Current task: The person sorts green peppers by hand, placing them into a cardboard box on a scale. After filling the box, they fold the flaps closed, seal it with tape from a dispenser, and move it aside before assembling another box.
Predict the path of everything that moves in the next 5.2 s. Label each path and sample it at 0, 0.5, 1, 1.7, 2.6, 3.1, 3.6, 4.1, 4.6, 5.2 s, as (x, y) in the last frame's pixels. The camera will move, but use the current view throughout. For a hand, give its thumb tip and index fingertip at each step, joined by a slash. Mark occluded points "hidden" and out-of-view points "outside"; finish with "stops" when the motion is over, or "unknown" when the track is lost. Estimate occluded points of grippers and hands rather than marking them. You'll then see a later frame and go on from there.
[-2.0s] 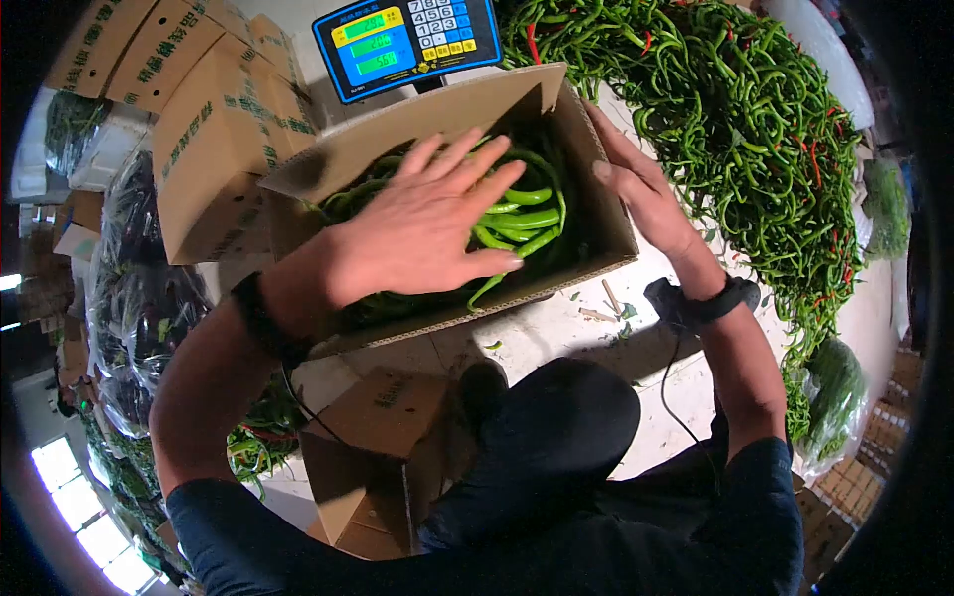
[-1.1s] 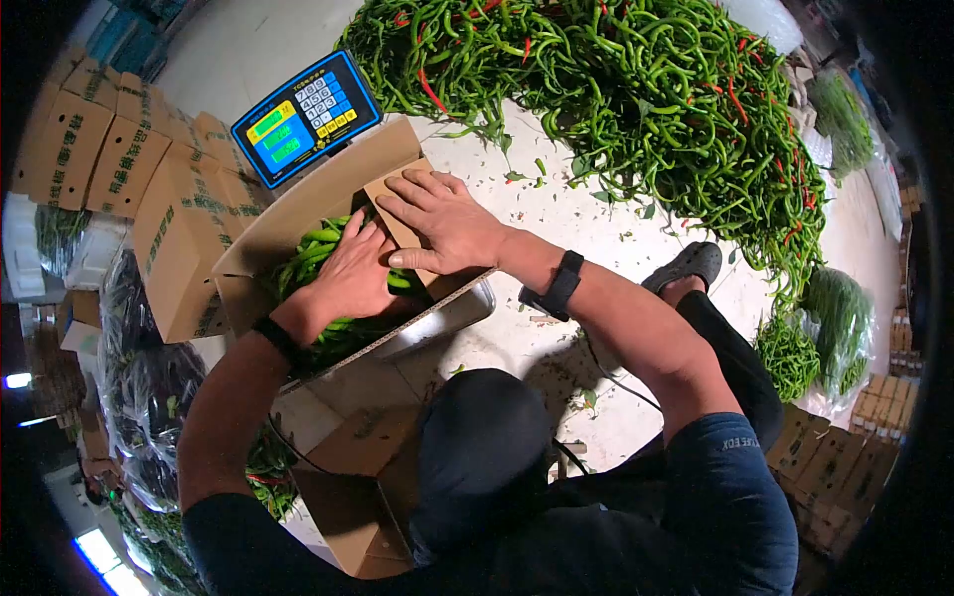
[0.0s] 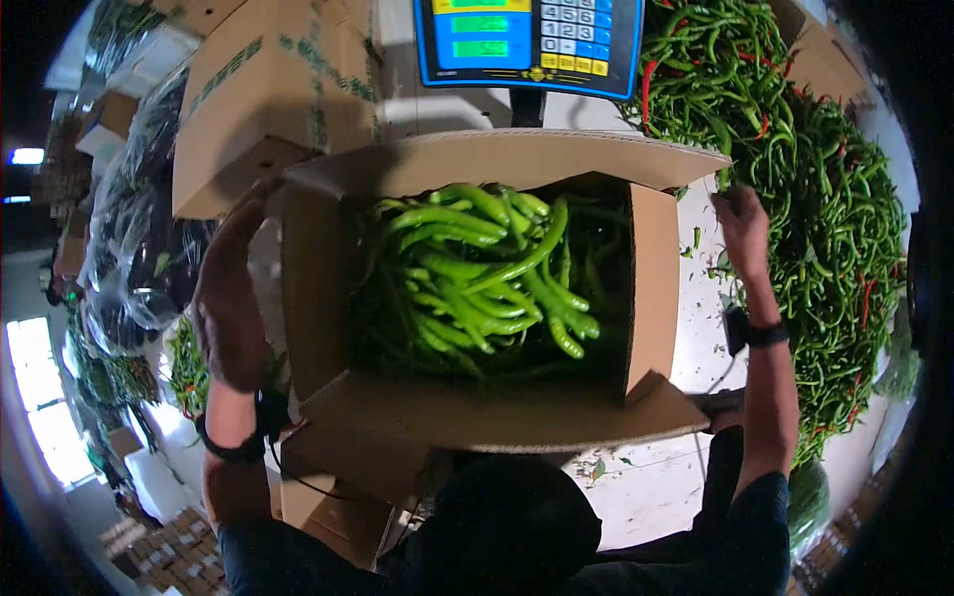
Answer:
cardboard box of green peppers: (484, 291) (403, 335) (461, 314) (496, 285) (491, 296) (511, 293) (513, 252) (578, 274) (532, 235) (520, 253)
green pepper: (724, 186) (457, 327) hidden hidden hidden hidden hidden hidden hidden hidden
yellow tape dispenser: hidden hidden hidden hidden hidden hidden hidden (648, 591) (616, 551) (819, 534)
left hand: (241, 257)/(245, 198) (178, 342)/(184, 224) (484, 400)/(534, 298) (506, 352)/(549, 279) (500, 303)/(537, 215) (559, 359)/(559, 281) (548, 254)/(545, 199) (606, 294)/(593, 217) (563, 214)/(540, 162) (591, 232)/(553, 170)
right hand: (717, 199)/(724, 198) (522, 409)/(534, 366) (659, 323)/(690, 208) (577, 362)/(584, 258) (557, 331)/(597, 289) (637, 311)/(678, 293) (673, 444)/(672, 429) outside (610, 554)/(610, 552) (799, 550)/(834, 519)

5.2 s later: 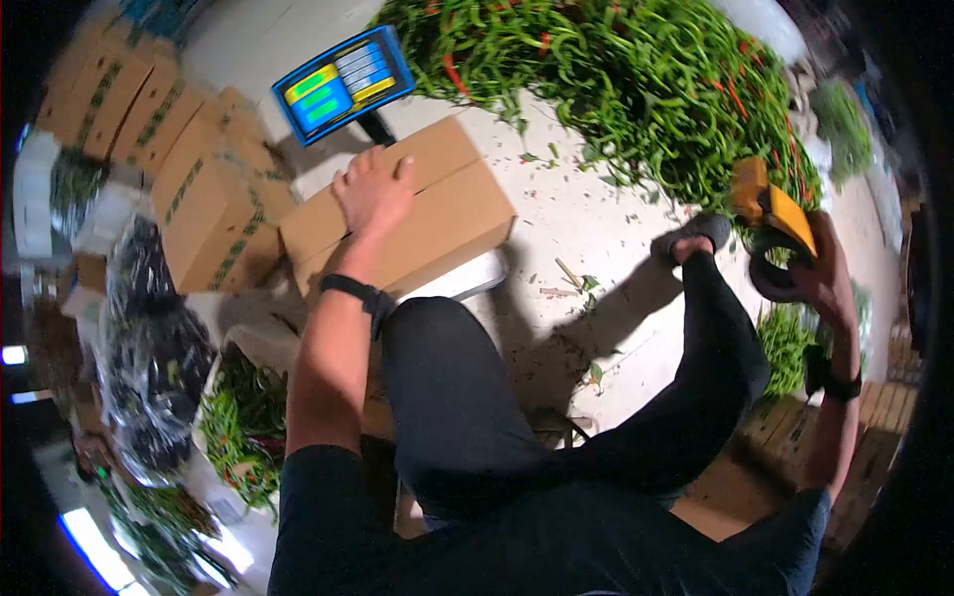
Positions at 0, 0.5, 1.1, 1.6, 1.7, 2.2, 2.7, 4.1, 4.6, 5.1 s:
cardboard box of green peppers: (400, 212) (399, 233) stops
yellow tape dispenser: (775, 226) (421, 156) (424, 178) (420, 177) (421, 177) (412, 191) (378, 209) (384, 208) stops
left hand: (406, 161)/(375, 145) (398, 182)/(380, 160) (394, 186)/(381, 161) (333, 186)/(348, 194) (334, 189)/(343, 195) (227, 282)/(236, 285) (287, 285)/(294, 290) (276, 225)/(277, 213) (309, 294)/(309, 289) (283, 198)/(271, 184)
right hand: (794, 273)/(800, 221) (446, 167)/(444, 132) (438, 191)/(432, 135) (442, 187)/(428, 129) (442, 188)/(430, 129) (434, 197)/(427, 149) (417, 200)/(393, 162) stops

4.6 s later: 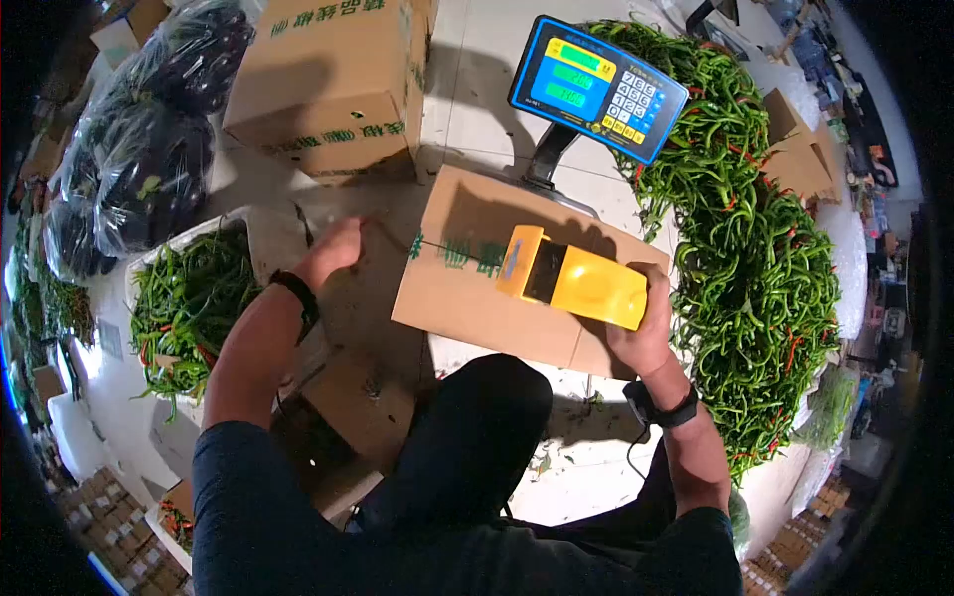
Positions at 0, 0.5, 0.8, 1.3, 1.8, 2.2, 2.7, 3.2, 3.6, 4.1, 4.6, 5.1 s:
cardboard box of green peppers: (526, 271) (526, 271) (524, 277) (533, 279) (539, 279) (560, 281) (593, 303) (586, 299) (549, 280) (530, 276) (536, 254) (585, 283)
yellow tape dispenser: (572, 279) (571, 277) (571, 280) (688, 314) (679, 319) (651, 313) (623, 307) (644, 312) (697, 295) (675, 315) (640, 315) (653, 348)
left hand: (363, 233)/(364, 225) (483, 169)/(463, 122) (450, 293)/(525, 201) (469, 307)/(526, 221) (519, 319)/(550, 224) (645, 357)/(679, 293) (628, 342)/(676, 290) (629, 312)/(655, 276) (459, 202)/(449, 155) (469, 226)/(465, 199) (493, 207)/(488, 144) (585, 210)/(565, 155)
right hand: (608, 305)/(634, 265) (611, 312)/(634, 269) (611, 313)/(637, 270) (725, 334)/(735, 298) (705, 336)/(714, 313) (650, 329)/(671, 298) (632, 313)/(638, 298) (636, 319)/(638, 310) (698, 304)/(694, 286) (678, 327)/(663, 307) (636, 333)/(634, 315) (673, 340)/(657, 326)

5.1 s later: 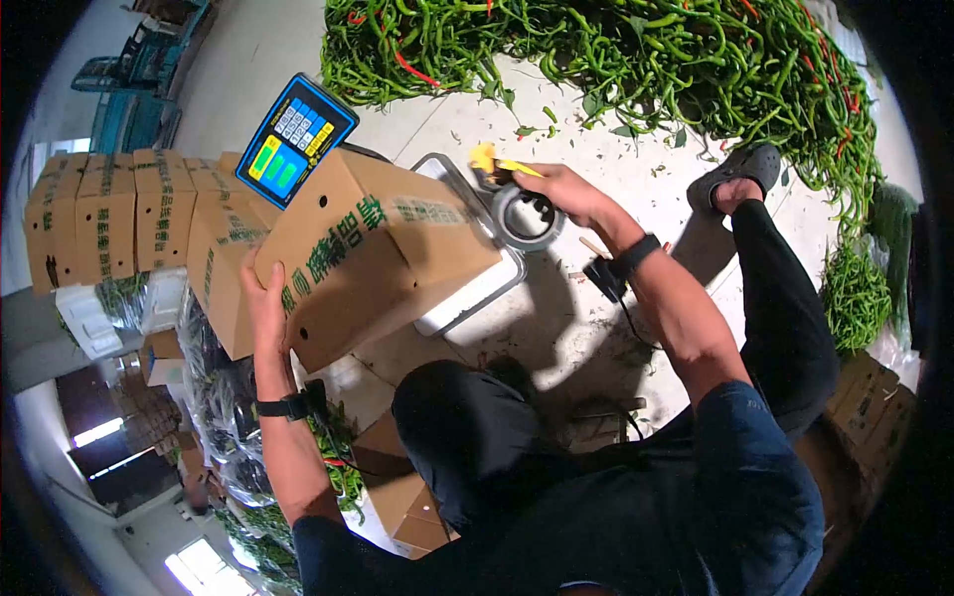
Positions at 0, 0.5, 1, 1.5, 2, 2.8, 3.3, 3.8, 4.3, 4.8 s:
cardboard box of green peppers: (373, 253) (359, 251) (381, 260) (397, 264) (409, 270) (380, 197) (377, 194) (371, 195) (362, 214) (347, 237)
yellow tape dispenser: (519, 201) (465, 185) (510, 317) (531, 367) (526, 360) (516, 210) (507, 206) (501, 211) (456, 344) (500, 291)
left hand: (277, 262)/(261, 248) (280, 264)/(265, 245) (290, 274)/(273, 264) (312, 307)/(333, 298) (380, 323)/(420, 309) (272, 260)/(271, 242) (505, 299)/(502, 291) (292, 252)/(257, 224) (323, 270)/(293, 256) (326, 289)/(311, 271)
right hand: (515, 177)/(509, 179) (422, 172)/(441, 177) (500, 287)/(512, 258) (501, 345)/(499, 313) (506, 335)/(511, 311) (489, 181)/(501, 188) (484, 176)/(498, 185) (474, 183)/(495, 189) (440, 323)/(456, 293) (453, 304)/(478, 269)

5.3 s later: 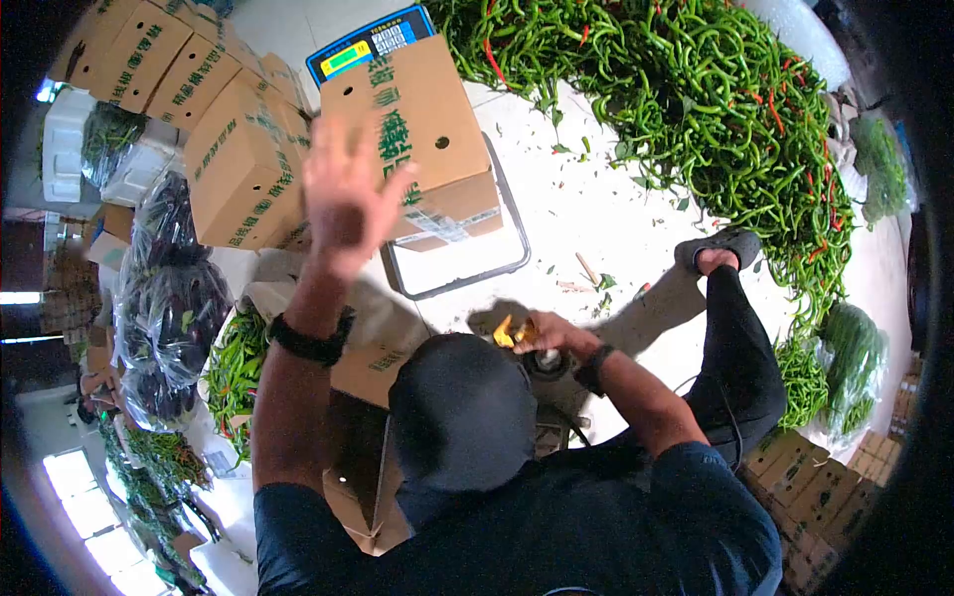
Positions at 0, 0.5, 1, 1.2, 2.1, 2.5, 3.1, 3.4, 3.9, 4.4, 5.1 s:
cardboard box of green peppers: (410, 142) (390, 150) (375, 199) (294, 189) (189, 167) (194, 168) (194, 168) (188, 152) stops
yellow tape dispenser: (534, 346) hidden hidden hidden hidden hidden hidden hidden hidden (544, 356) (655, 285)
left hand: (415, 170)/(363, 130) (485, 189)/(423, 139) (262, 215)/(253, 188) (160, 318)/(124, 258) (201, 147)/(176, 170) (230, 196)/(203, 192) (232, 223)/(230, 218) (213, 188)/(215, 186) (284, 193)/(297, 191) (451, 254)/(432, 240) (410, 222)/(381, 212)
right hand: (513, 355)/(516, 328) (523, 249)/(523, 254) (515, 200)/(479, 215) (460, 132)/(422, 147) (507, 286)/(512, 284) (542, 331)/(538, 320) (567, 345)/(578, 339) (569, 345)/(576, 339) (583, 349)/(593, 337) (563, 353)/(568, 348) (667, 297)/(670, 293)

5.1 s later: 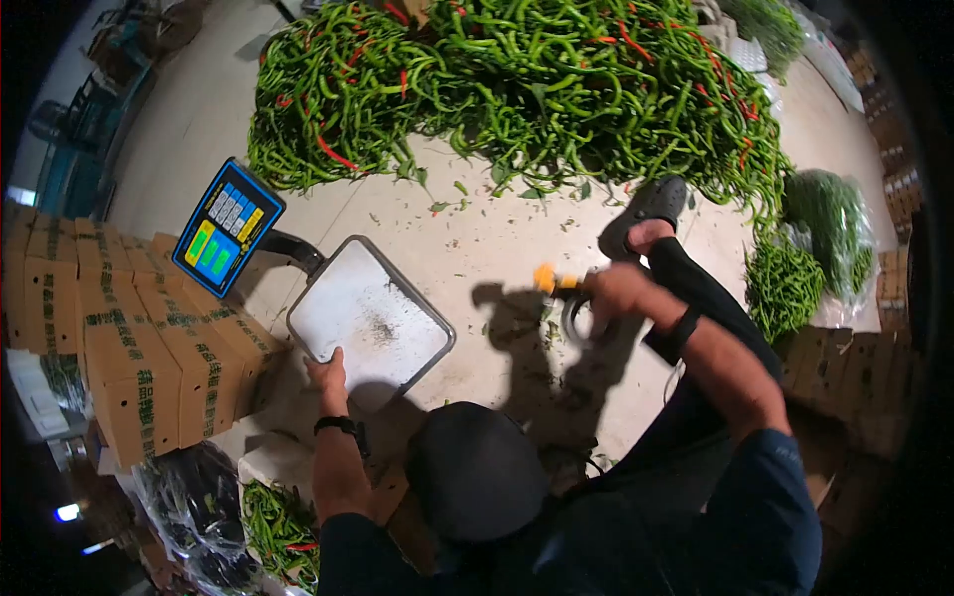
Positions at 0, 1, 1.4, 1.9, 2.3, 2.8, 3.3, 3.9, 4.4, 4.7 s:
yellow tape dispenser: (584, 304) (715, 387) (726, 395) (735, 397) stops
flattened cardboard box: (790, 472) (790, 472) (790, 472) (790, 472) (790, 472) (780, 494) (779, 496) (759, 508) (883, 411) (426, 359)
left hand: (337, 350)/(310, 351) (396, 444)/(404, 444) (413, 446)/(420, 447) (408, 418)/(419, 421) (372, 362)/(376, 373) (394, 367)/(405, 370) (414, 393)/(431, 395) (410, 367)/(430, 369) (371, 375)/(360, 330) (209, 440)/(187, 398)
right hand: (603, 308)/(605, 300) (708, 395)/(710, 402) (719, 402)/(720, 407) (729, 404)/(735, 405) (739, 424)/(743, 421) (804, 486)/(816, 487) (802, 496)/(809, 500) (794, 508)/(793, 505) (863, 402)/(868, 386) (395, 441)/(379, 423)

